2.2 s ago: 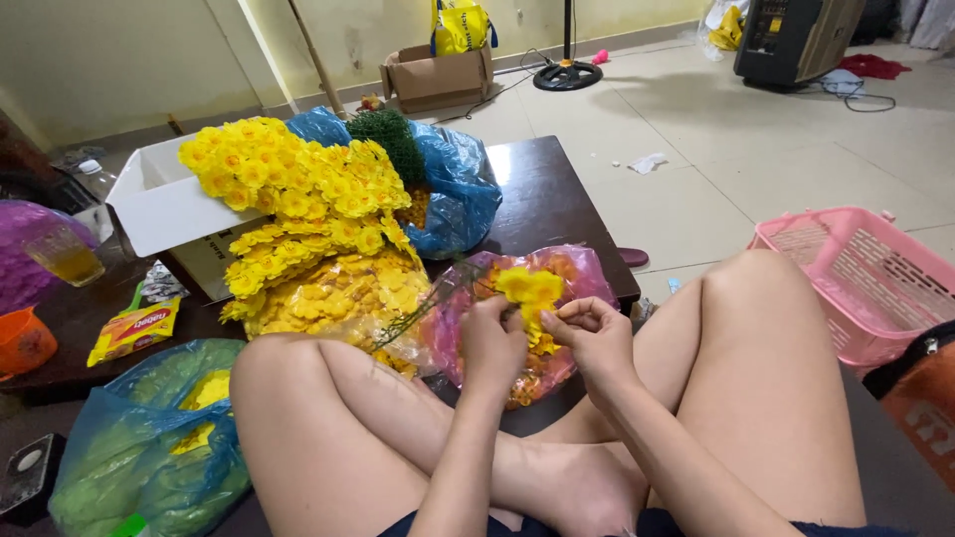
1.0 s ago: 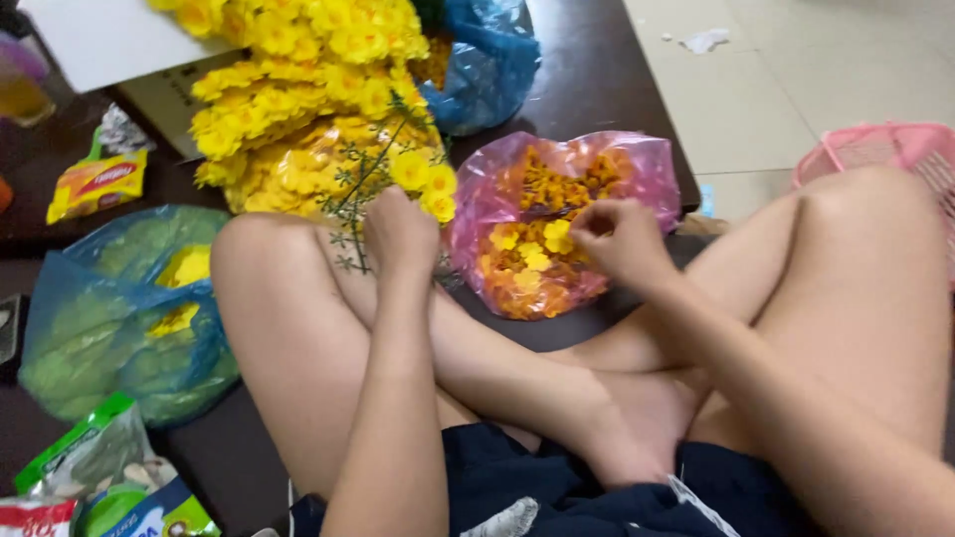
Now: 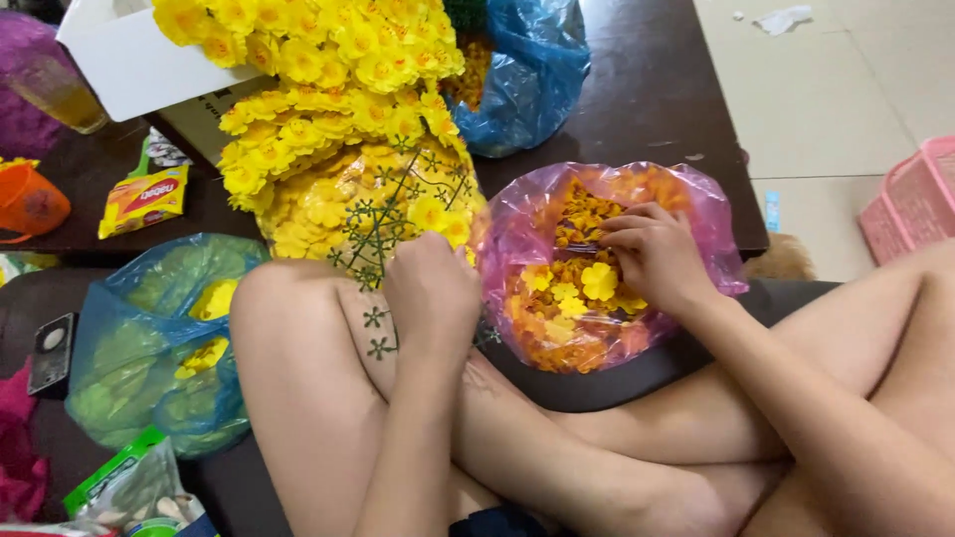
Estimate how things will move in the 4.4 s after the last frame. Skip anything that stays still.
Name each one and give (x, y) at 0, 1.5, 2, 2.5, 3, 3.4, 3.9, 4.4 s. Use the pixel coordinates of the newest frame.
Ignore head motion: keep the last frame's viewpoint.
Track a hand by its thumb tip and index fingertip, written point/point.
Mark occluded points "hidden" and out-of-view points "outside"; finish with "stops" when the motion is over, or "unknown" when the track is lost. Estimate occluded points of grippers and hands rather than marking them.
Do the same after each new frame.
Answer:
green plastic branch with yellow blossoms: (400, 227) (417, 244) stops
small yellow fabric blossom: (569, 303) (577, 275) (587, 270) (591, 267) (589, 267) (586, 265) (594, 260) (581, 256)
left hand: (457, 254)/(447, 266) (575, 272)/(569, 254) (591, 269)/(574, 254) (592, 263)/(584, 254) (581, 257)/(582, 247) (594, 279)/(598, 240) (593, 263)/(609, 245) (574, 245)/(580, 245)
right hand: (613, 248)/(603, 250) (621, 250)/(616, 231) (602, 259)/(594, 247) (592, 269)/(595, 256) (597, 270)/(598, 257) (599, 275)/(606, 266) (604, 265)/(605, 260) (610, 251)/(608, 229)

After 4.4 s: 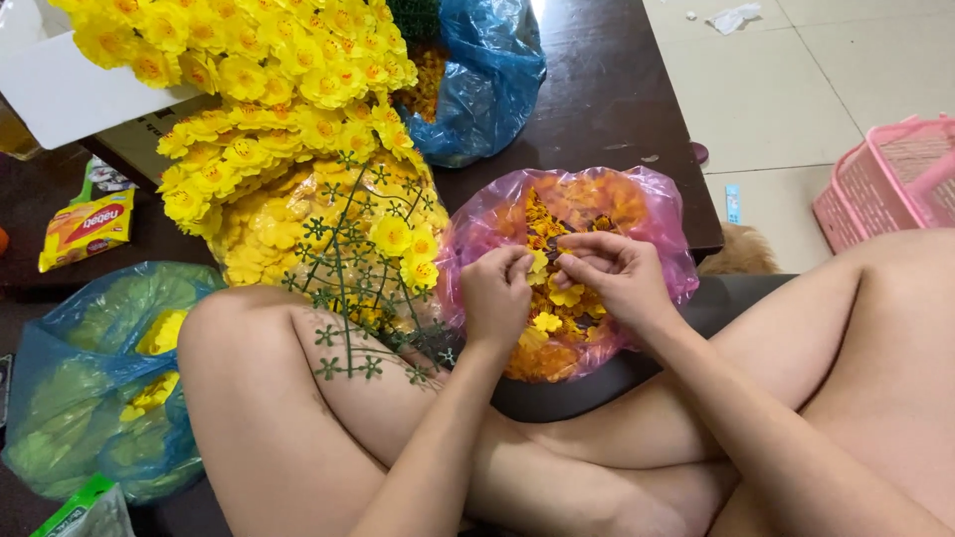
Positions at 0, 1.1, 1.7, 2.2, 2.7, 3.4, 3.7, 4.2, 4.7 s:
small yellow fabric blossom: (537, 267) (555, 264) (561, 266) (559, 268) (556, 265) (532, 276) (551, 271) (584, 262) (592, 254)
left hand: (528, 257)/(535, 256) (547, 263)/(551, 261) (552, 264)/(560, 263) (547, 266)/(552, 245) (542, 262)/(540, 241) (498, 280)/(508, 268) (566, 298)/(549, 277) (550, 276)/(552, 276) (529, 257)/(521, 248)
right hand: (563, 262)/(560, 239) (553, 271)/(559, 264) (558, 270)/(566, 262) (558, 272)/(568, 262) (595, 221)/(583, 227) (603, 232)/(613, 227) (594, 238)/(606, 235) (569, 289)/(579, 253) (569, 273)/(586, 240)

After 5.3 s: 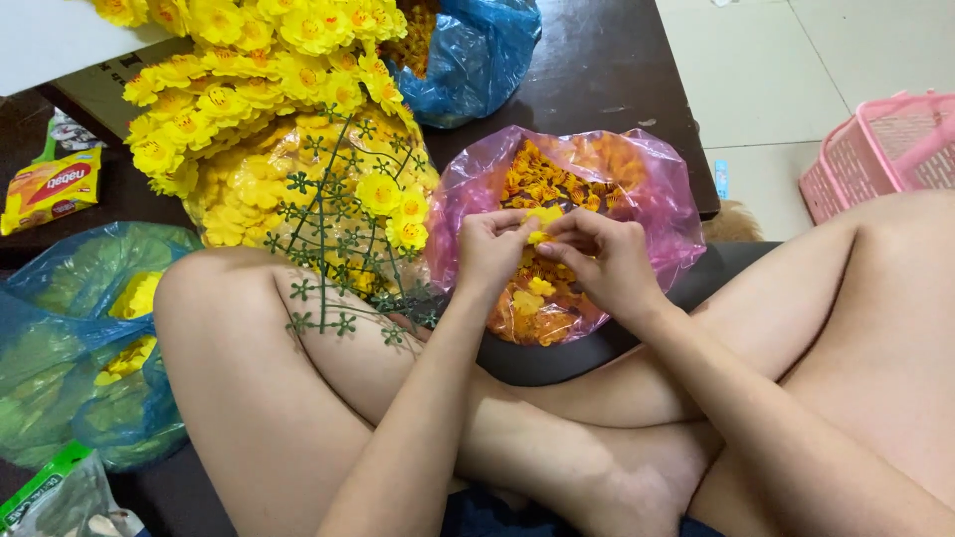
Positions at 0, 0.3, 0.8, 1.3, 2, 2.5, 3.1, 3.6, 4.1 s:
small yellow fabric blossom: (546, 218) (545, 221) (550, 224) (555, 222) (554, 223) (562, 218) (575, 223) (583, 213) (585, 208)
large yellow fabric petal layer: (542, 230) (543, 230) (548, 227) (553, 225) (552, 228) (560, 224) (573, 227) (583, 217) (585, 210)
large yellow fabric petal layer: (597, 265) (597, 265) (597, 265) (597, 265) (597, 265) (597, 265) (597, 265) (597, 265) (557, 223)
left hand: (534, 215)/(527, 210) (540, 219)/(539, 209) (541, 225)/(547, 208) (544, 223)/(551, 205) (545, 229)/(557, 212) (547, 227)/(553, 206) (541, 227)/(545, 219) (558, 256)/(551, 246) (552, 218)/(534, 203)
right hand: (540, 245)/(546, 227) (547, 244)/(551, 229) (549, 236)/(553, 227) (551, 228)/(558, 221) (548, 235)/(559, 227) (551, 227)/(578, 193) (559, 220)/(564, 207) (564, 211)/(578, 195) (560, 236)/(582, 194)

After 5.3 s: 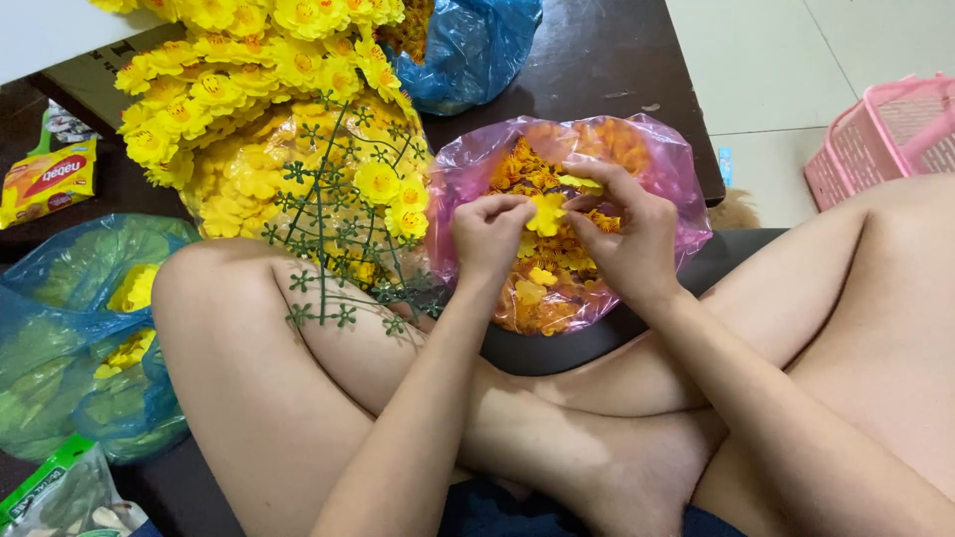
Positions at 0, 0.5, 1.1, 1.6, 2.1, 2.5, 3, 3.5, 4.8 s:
green plastic branch with yellow blossoms: (355, 210) (355, 210) (355, 210) (355, 210) (355, 210) (355, 210) (355, 210) (355, 210) (336, 206)
small yellow fabric blossom: (579, 182) (629, 159) (551, 210) (548, 210) (557, 210) (556, 229) (556, 218) (561, 227) (438, 255)
large yellow fabric petal layer: (579, 182) (629, 159) (551, 213) (548, 213) (557, 212) (556, 229) (556, 218) (561, 227) (438, 255)
large yellow fabric petal layer: (545, 215) (543, 234) (529, 207) (544, 209) (554, 212) (556, 230) (556, 218) (561, 227) (435, 257)
left hand: (533, 206)/(528, 195) (540, 186)/(546, 191) (530, 200)/(512, 173) (543, 198)/(540, 192) (548, 199)/(553, 195) (542, 186)/(558, 215) (508, 169)/(553, 209) (557, 193)/(542, 198) (361, 229)/(356, 224)
right hand: (568, 215)/(570, 162) (595, 186)/(621, 137) (547, 224)/(543, 203) (546, 230)/(555, 214) (546, 224)/(555, 212) (562, 241)/(567, 223) (559, 223)/(588, 173) (547, 232)/(557, 216) (430, 267)/(428, 236)

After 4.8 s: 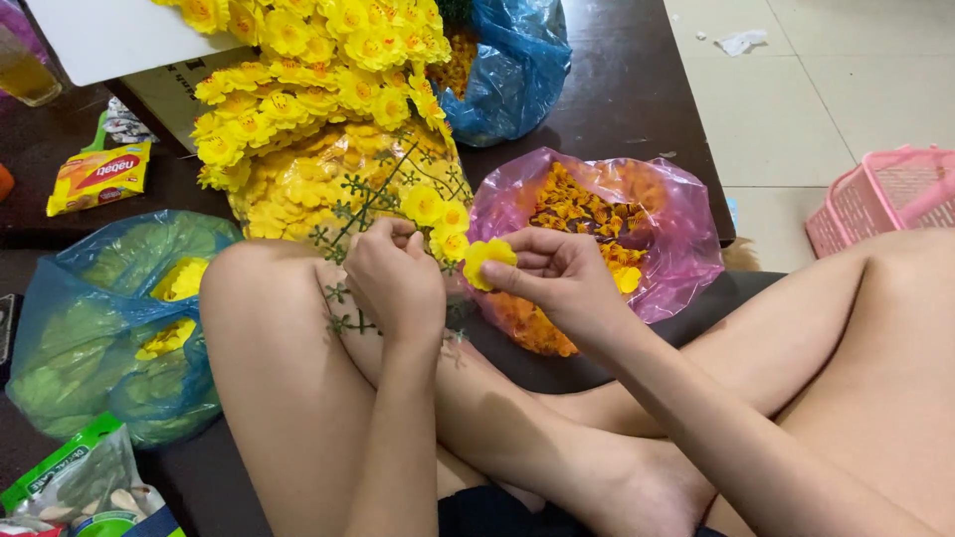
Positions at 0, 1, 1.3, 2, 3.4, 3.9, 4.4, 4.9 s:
green plastic branch with yellow blossoms: (394, 216) (478, 244) (479, 248) (474, 250) (582, 265) (588, 235) (458, 214) (433, 226)
small yellow fabric blossom: (488, 264) (534, 287) (541, 288) (539, 283) (648, 240) (631, 233) (491, 213) (476, 207)
large yellow fabric petal layer: (488, 264) (535, 287) (541, 288) (539, 282) hidden hidden hidden hidden
large yellow fabric petal layer: (488, 264) (535, 287) (541, 288) (539, 282) hidden hidden hidden hidden
left hand: (412, 238)/(408, 234) (530, 264)/(533, 258) (532, 269)/(540, 265) (525, 276)/(532, 269) (268, 210)/(164, 168) (578, 205)/(578, 209) (456, 223)/(479, 207) (514, 261)/(509, 221)
right hand: (482, 273)/(478, 247) (542, 286)/(546, 286) (544, 285)/(548, 285) (546, 281)/(547, 271) (642, 243)/(658, 235) (630, 248)/(655, 221) (613, 256)/(607, 242) (605, 240)/(605, 223)

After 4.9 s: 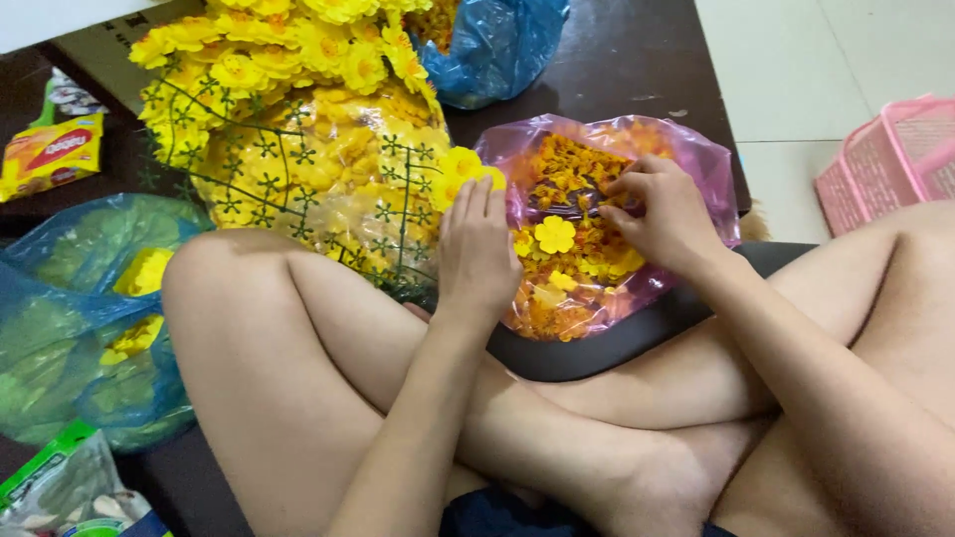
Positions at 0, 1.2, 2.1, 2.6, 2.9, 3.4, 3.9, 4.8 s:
yellow fabric petal piece: (555, 234) (555, 234) (592, 225) (581, 229) (588, 227) (603, 225) (597, 225) (594, 226)
left hand: (509, 239)/(503, 194) (579, 287)/(568, 269) (595, 218)/(583, 225) (582, 221)/(574, 219) (587, 222)/(580, 224) (593, 216)/(581, 224) (583, 219)/(588, 215) (592, 214)/(588, 215)
right hand: (609, 211)/(609, 191) (613, 211)/(613, 206) (605, 227)/(610, 217) (588, 229)/(596, 214) (590, 233)/(598, 217) (614, 217)/(620, 211) (609, 217)/(614, 211) (600, 218)/(605, 211)

